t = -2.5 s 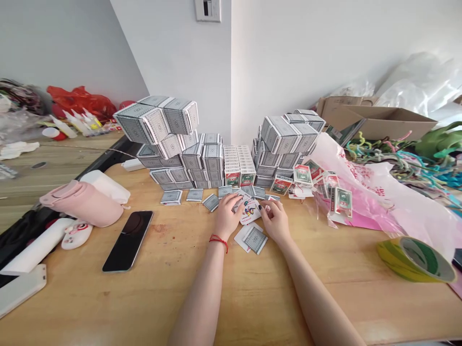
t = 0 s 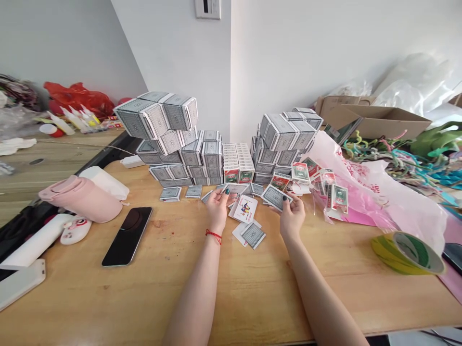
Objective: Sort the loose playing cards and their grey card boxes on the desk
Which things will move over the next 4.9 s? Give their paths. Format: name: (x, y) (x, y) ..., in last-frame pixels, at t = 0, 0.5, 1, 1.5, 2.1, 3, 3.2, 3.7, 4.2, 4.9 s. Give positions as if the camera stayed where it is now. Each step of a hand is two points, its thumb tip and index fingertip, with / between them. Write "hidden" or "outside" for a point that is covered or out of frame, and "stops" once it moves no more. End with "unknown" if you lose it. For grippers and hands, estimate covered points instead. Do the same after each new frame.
deck of cards with coloured joker on top: (245, 209) (245, 209) (245, 209) (246, 208) (244, 204) (250, 204) (241, 199) (194, 191) (202, 193) (218, 198)
black and white joker card: (232, 189) (262, 204) (276, 205) (282, 206) stops
grey-backed card with red printed face: (275, 198) (263, 208) (280, 208) (288, 211) stops
folded grey playing card: (207, 198) (207, 198) (207, 198) (207, 198) (207, 198) (207, 198) (207, 198) (212, 198) (218, 200) (236, 201)
left hand: (229, 193)/(227, 191) (249, 211)/(258, 214) (233, 200)/(235, 197) (234, 199)/(237, 207) (242, 206)/(238, 195) (248, 210)/(249, 202) (243, 204)/(241, 196) (195, 190)/(190, 184) (202, 192)/(187, 184) (218, 198)/(210, 185)
right hand: (285, 198)/(289, 195) (267, 202)/(268, 197) (281, 204)/(287, 193) (266, 207)/(262, 206) (253, 208)/(251, 201) (255, 211)/(252, 200) (253, 211)/(251, 199) (207, 216)/(206, 199) (215, 208)/(217, 197) (237, 206)/(229, 201)

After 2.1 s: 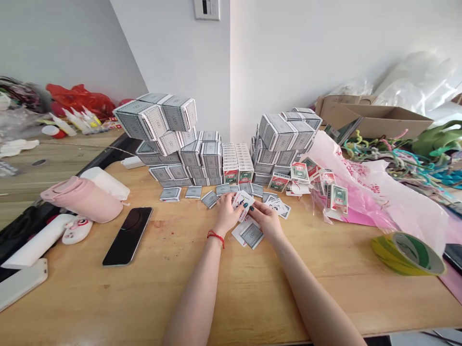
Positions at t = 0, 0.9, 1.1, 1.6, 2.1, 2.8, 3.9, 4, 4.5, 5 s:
deck of cards with coloured joker on top: (243, 205) (248, 205) (239, 200) (192, 192) (200, 193) (217, 198) (212, 197) stops
ace of diamonds card: (239, 234) (239, 234) (239, 234) (239, 234) (239, 234) (239, 234) (239, 234) (239, 234) (240, 223) (240, 210)
folded grey playing card: (252, 235) (252, 235) (252, 235) (252, 235) (252, 235) (252, 235) (252, 235) (252, 235) (249, 221) (242, 200)
folded grey playing card: (209, 199) (209, 199) (209, 199) (211, 198) (217, 201) (235, 201) (239, 201) (240, 201) (240, 201) hidden
left hand: (241, 206)/(237, 196) (247, 211)/(248, 203) (242, 204)/(240, 196) (194, 191)/(189, 185) (201, 192)/(186, 185) (218, 198)/(210, 185) (228, 204)/(226, 194) (228, 202)/(227, 193) (211, 196)/(213, 191) (234, 199)/(231, 196)
right hand: (252, 209)/(250, 201) (254, 212)/(251, 200) (252, 211)/(250, 199) (207, 216)/(205, 200) (214, 208)/(216, 197) (236, 206)/(229, 201) (242, 204)/(243, 201) (244, 223)/(243, 208) (249, 227)/(250, 221) (247, 198)/(249, 200)

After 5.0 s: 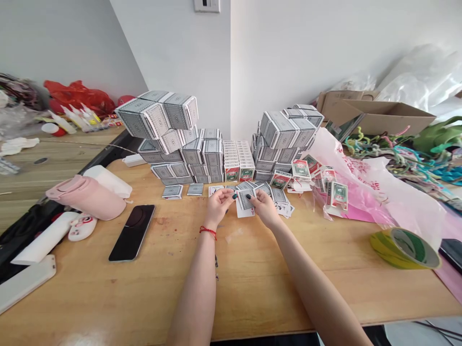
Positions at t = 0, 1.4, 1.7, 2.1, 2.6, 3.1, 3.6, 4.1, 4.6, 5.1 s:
black and white joker card: (282, 208) (271, 204) (282, 183) (264, 221) (253, 240) stops
grey-backed card with red printed face: (288, 211) (276, 210) (278, 187) (275, 236) stops
ace of diamonds card: (243, 208) (231, 194) (234, 196) (243, 216) (238, 195) (241, 199) (245, 204) (245, 208) stops
folded grey playing card: hidden (257, 193) (257, 193) (257, 193) (260, 191) (264, 198) (263, 199) (263, 203) stops
left hand: (236, 197)/(233, 194) (228, 195)/(226, 200) (232, 196)/(230, 202) (242, 213)/(241, 218) (236, 197)/(237, 193) (242, 199)/(238, 193) (242, 204)/(247, 196) (240, 204)/(247, 200) stops
right hand: (249, 196)/(250, 197) (277, 204)/(282, 196) (289, 190)/(291, 186) (268, 211)/(268, 211) (259, 196)/(262, 193) (267, 199)/(267, 190) (266, 198)/(266, 188) (262, 201)/(263, 194) stops

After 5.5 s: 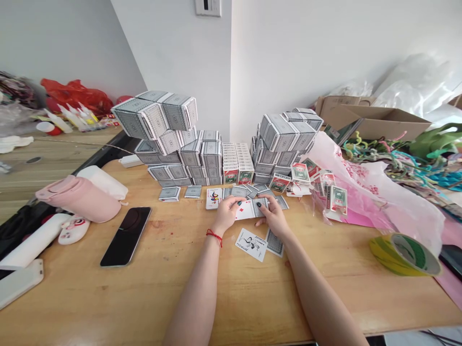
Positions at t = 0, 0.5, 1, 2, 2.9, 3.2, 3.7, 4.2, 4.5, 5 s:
ace of diamonds card: (245, 210) (245, 210) (243, 212) (256, 193) (258, 194) (257, 195) (248, 202) (250, 200) (245, 204) (248, 209)
folded grey playing card: (261, 208) (259, 209) (253, 211) (269, 200) (273, 201) (272, 201) (264, 205) (265, 205) (260, 208) (263, 211)
folded grey playing card: hidden hidden hidden (242, 200) (241, 198) (234, 191) (236, 198) (234, 199) (233, 200) (234, 206)
left hand: (238, 204)/(246, 201) (238, 204)/(246, 201) (241, 205)/(246, 199) (246, 208)/(248, 198) (234, 199)/(233, 190) (235, 199)/(237, 193) (232, 196)/(231, 192) (230, 196)/(229, 192) (230, 196)/(230, 192) (232, 199)/(234, 195)
right hand: (260, 205)/(260, 197) (257, 207)/(259, 202) (251, 212)/(252, 204) (264, 205)/(274, 194) (269, 202)/(276, 194) (269, 202)/(275, 195) (262, 206)/(266, 199) (263, 206)/(268, 198) (258, 209)/(262, 201) (260, 211)/(262, 204)

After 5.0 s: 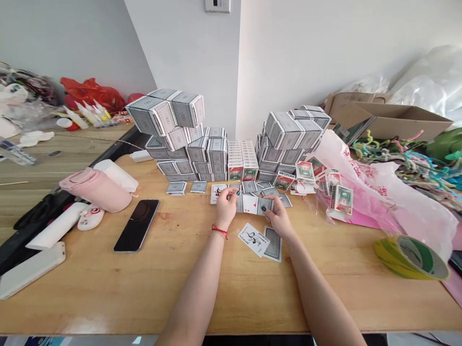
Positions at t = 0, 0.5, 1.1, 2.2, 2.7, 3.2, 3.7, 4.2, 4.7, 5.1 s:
folded grey playing card: (238, 202) (240, 204) (243, 209) (243, 213) (243, 212) (243, 213) (246, 213) (247, 204) stops
left hand: (235, 195)/(237, 191) (238, 196)/(242, 193) (242, 198)/(248, 197) (245, 200)/(250, 200) (244, 199)/(250, 199) (243, 199)/(249, 199) (246, 200)/(252, 199) (246, 197)/(246, 194) (245, 199)/(244, 199) (247, 200)/(246, 200)
right hand: (263, 207)/(265, 200) (265, 210)/(266, 202) (267, 213)/(267, 204) (266, 214)/(265, 207) (263, 212)/(263, 206) (261, 211)/(261, 206) (256, 212)/(257, 206) (260, 208)/(262, 201) stops

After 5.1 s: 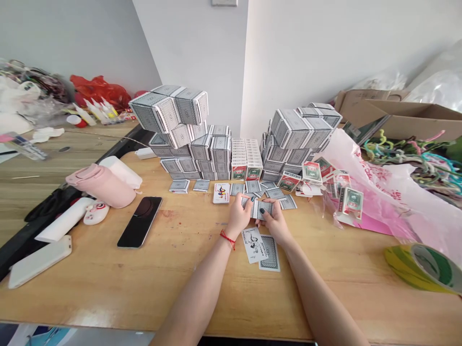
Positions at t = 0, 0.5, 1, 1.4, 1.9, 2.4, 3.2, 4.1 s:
black and white joker card: (255, 245) (255, 245) (253, 244) (254, 241) (256, 240) (265, 202) (262, 203) (259, 209)
ace of diamonds card: (256, 209) (251, 197) (246, 192) (245, 192) (243, 195) (241, 194) (243, 194) (243, 197)
folded grey playing card: (265, 210) (261, 193) (248, 185) (245, 184) (243, 186) (241, 186) (243, 186) (243, 190)
left hand: (250, 200)/(248, 200) (248, 198)/(243, 194) (243, 192)/(244, 191) (243, 193)/(240, 191) (239, 192)/(239, 188) (237, 190)/(239, 189) (239, 190)/(238, 191) (238, 193)/(236, 193)
right hand: (261, 209)/(266, 203) (276, 201)/(268, 203) (250, 247)/(251, 226) (249, 250)/(248, 220) (254, 240)/(255, 229) (268, 204)/(270, 204) (264, 205)/(267, 205) (261, 208)/(266, 213)

